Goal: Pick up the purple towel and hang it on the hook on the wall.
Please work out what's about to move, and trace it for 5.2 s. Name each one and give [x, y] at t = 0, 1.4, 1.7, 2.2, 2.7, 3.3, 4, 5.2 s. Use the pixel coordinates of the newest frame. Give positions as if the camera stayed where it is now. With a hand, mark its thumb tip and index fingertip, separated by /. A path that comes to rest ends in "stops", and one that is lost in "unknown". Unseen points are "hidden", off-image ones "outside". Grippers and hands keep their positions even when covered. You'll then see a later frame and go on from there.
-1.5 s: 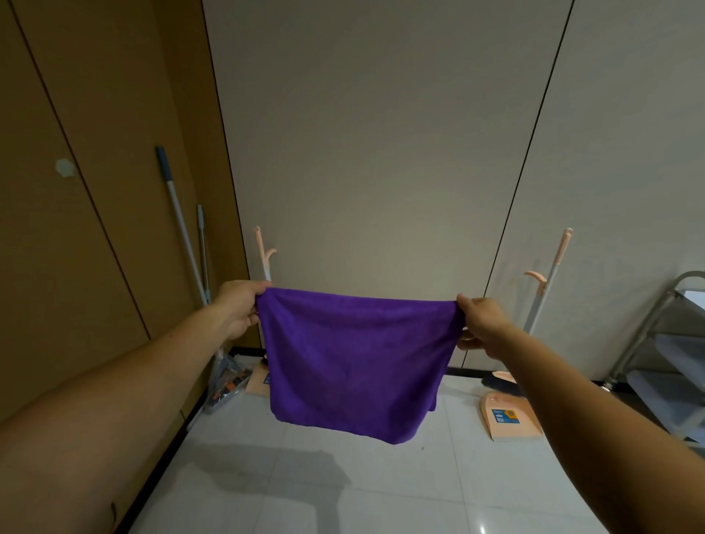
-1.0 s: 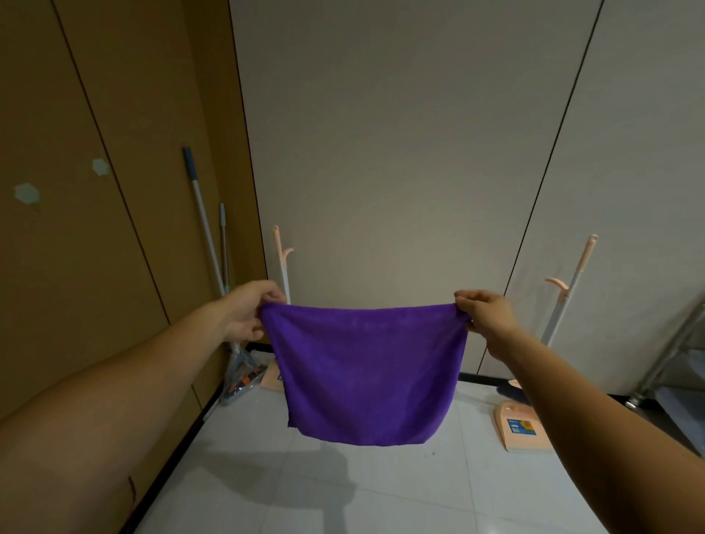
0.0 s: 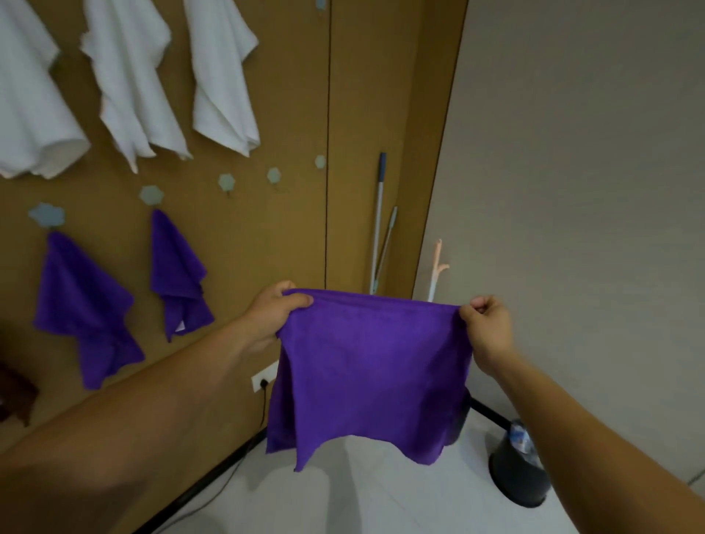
purple towel: [369, 372] [253, 229] [245, 215] [241, 220] [251, 225] [248, 225] [249, 225] [263, 255]
left hand: [311, 301]/[296, 302] [222, 196]/[219, 203] [210, 176]/[199, 180] [210, 206]/[205, 213] [225, 219]/[212, 214] [226, 241]/[219, 228] [230, 223]/[217, 210] [311, 351]/[319, 338]
right hand: [461, 312]/[469, 307] [260, 197]/[262, 203] [245, 175]/[248, 183] [236, 193]/[242, 202] [242, 204]/[245, 197] [249, 237]/[243, 233] [246, 228]/[243, 211] [348, 360]/[358, 348]

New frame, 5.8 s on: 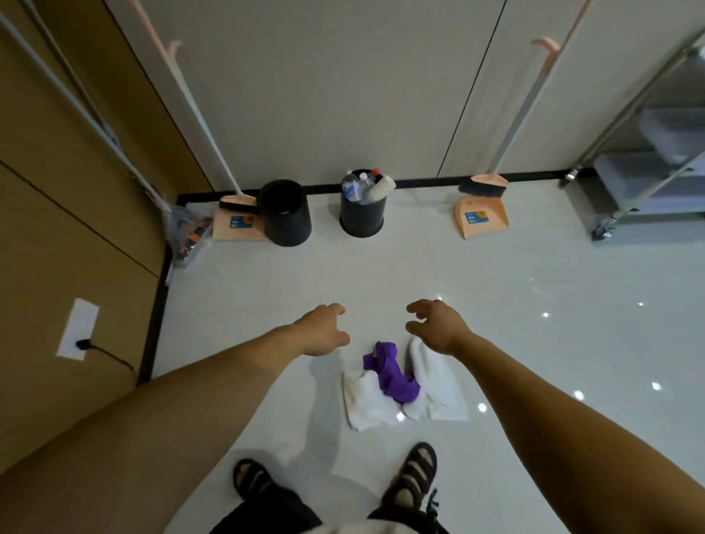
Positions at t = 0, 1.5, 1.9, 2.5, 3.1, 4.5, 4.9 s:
purple towel: [384, 363] [380, 328] [333, 274] [329, 211] [305, 157] [311, 151] [334, 202]
purple towel: [401, 388] [386, 342] [362, 356] [408, 395] hidden hidden hidden
left hand: [346, 337]/[341, 308] [378, 327]/[382, 324] [320, 221]/[311, 227] [266, 40]/[257, 53] outside/[264, 19] outside [182, 69]/[181, 81]
right hand: [407, 326]/[406, 310] [378, 302]/[394, 309] [368, 236]/[367, 221] [320, 170]/[318, 159] [323, 100]/[310, 102] [381, 87]/[335, 142] [380, 112]/[373, 85]

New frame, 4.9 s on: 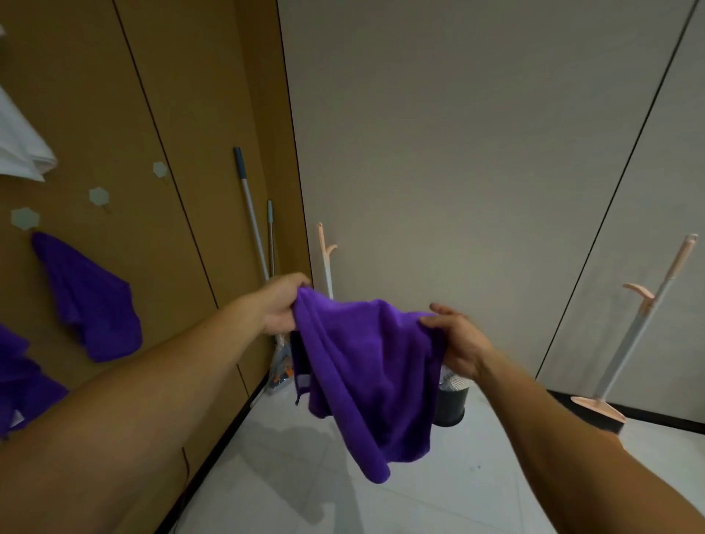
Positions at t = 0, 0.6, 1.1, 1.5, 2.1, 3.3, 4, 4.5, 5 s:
purple towel: [369, 374] [335, 391] [296, 361] [246, 320] [221, 288] [133, 239] [145, 259] stops
left hand: [315, 287]/[312, 293] [262, 329]/[267, 336] [204, 325]/[206, 331] [185, 287]/[187, 288] [164, 263]/[159, 270] [81, 200]/[79, 214] [116, 228]/[120, 240] [134, 237]/[119, 231] [112, 258]/[108, 250]
right hand: [419, 326]/[421, 308] [406, 305]/[403, 306] [359, 281]/[360, 294] [308, 261]/[310, 260] [261, 240]/[265, 239] [121, 190]/[125, 196] [120, 223]/[140, 228] [131, 244]/[116, 225] [170, 238]/[159, 238]

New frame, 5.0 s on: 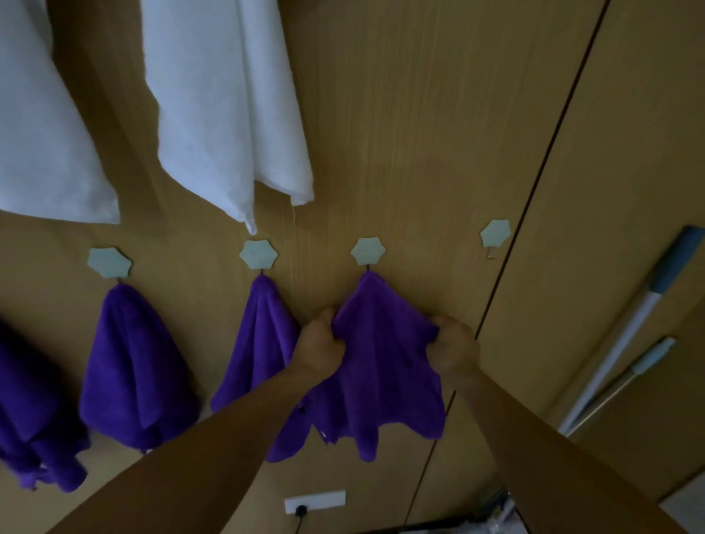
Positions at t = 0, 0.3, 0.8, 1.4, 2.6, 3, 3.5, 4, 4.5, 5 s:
purple towel: [380, 361] [372, 349] [366, 359] [366, 369] hidden hidden hidden hidden hidden [369, 356]
left hand: [335, 337]/[343, 318] [359, 323]/[347, 296] [334, 347]/[341, 326] [345, 356]/[341, 328] unknown
right hand: [432, 342]/[421, 327] [423, 330]/[429, 305] [397, 392]/[394, 377] [381, 381]/[372, 358] unknown

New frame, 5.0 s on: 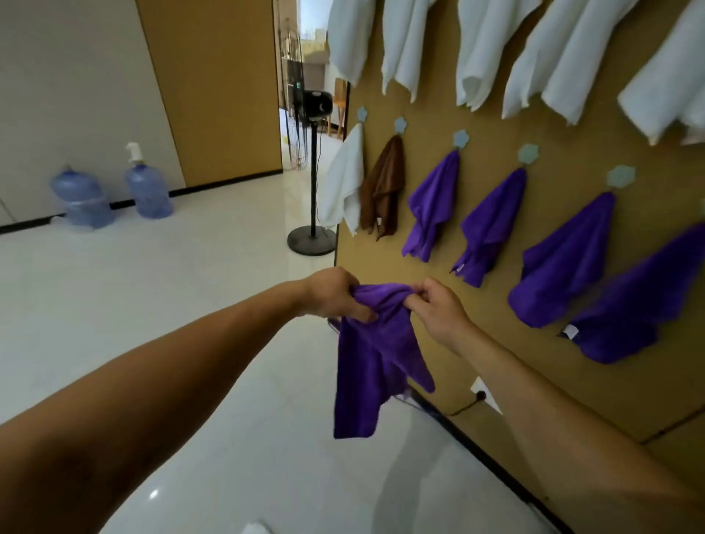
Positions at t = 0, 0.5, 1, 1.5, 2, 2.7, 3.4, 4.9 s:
purple towel: [374, 352] [426, 354] [529, 357] [615, 331] [563, 347] [608, 328] [648, 368] outside
left hand: [376, 312]/[358, 310] [428, 292]/[438, 284] [572, 271]/[545, 274] [634, 224]/[631, 250] [548, 227]/[546, 242] [530, 226]/[530, 228] [612, 276]/[608, 270] outside
right hand: [402, 300]/[407, 300] [483, 279]/[491, 282] [561, 278]/[574, 282] [639, 307]/[609, 336] [695, 313]/[683, 320] outside outside outside

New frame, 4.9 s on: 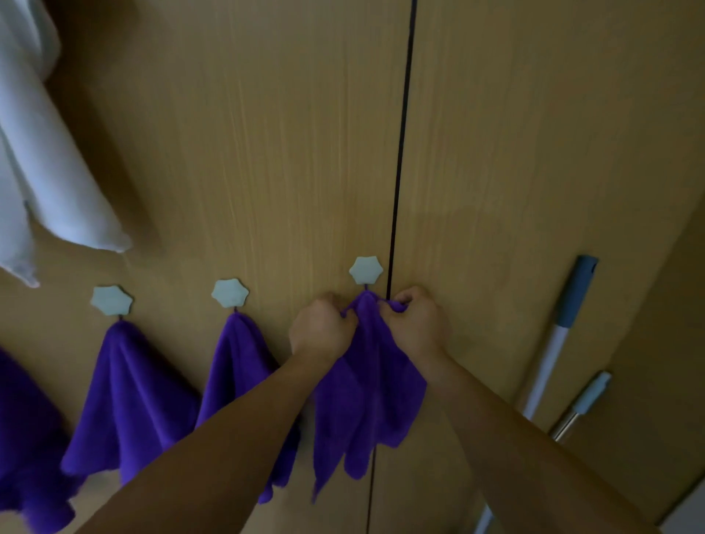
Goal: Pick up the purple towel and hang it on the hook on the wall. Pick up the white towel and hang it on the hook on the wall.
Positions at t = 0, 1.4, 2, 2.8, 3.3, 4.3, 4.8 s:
purple towel: [369, 380] [369, 361] stops
left hand: [351, 307]/[343, 315] [290, 531]/[271, 519] unknown
right hand: [378, 298]/[392, 302] [353, 506]/[368, 502] outside unknown

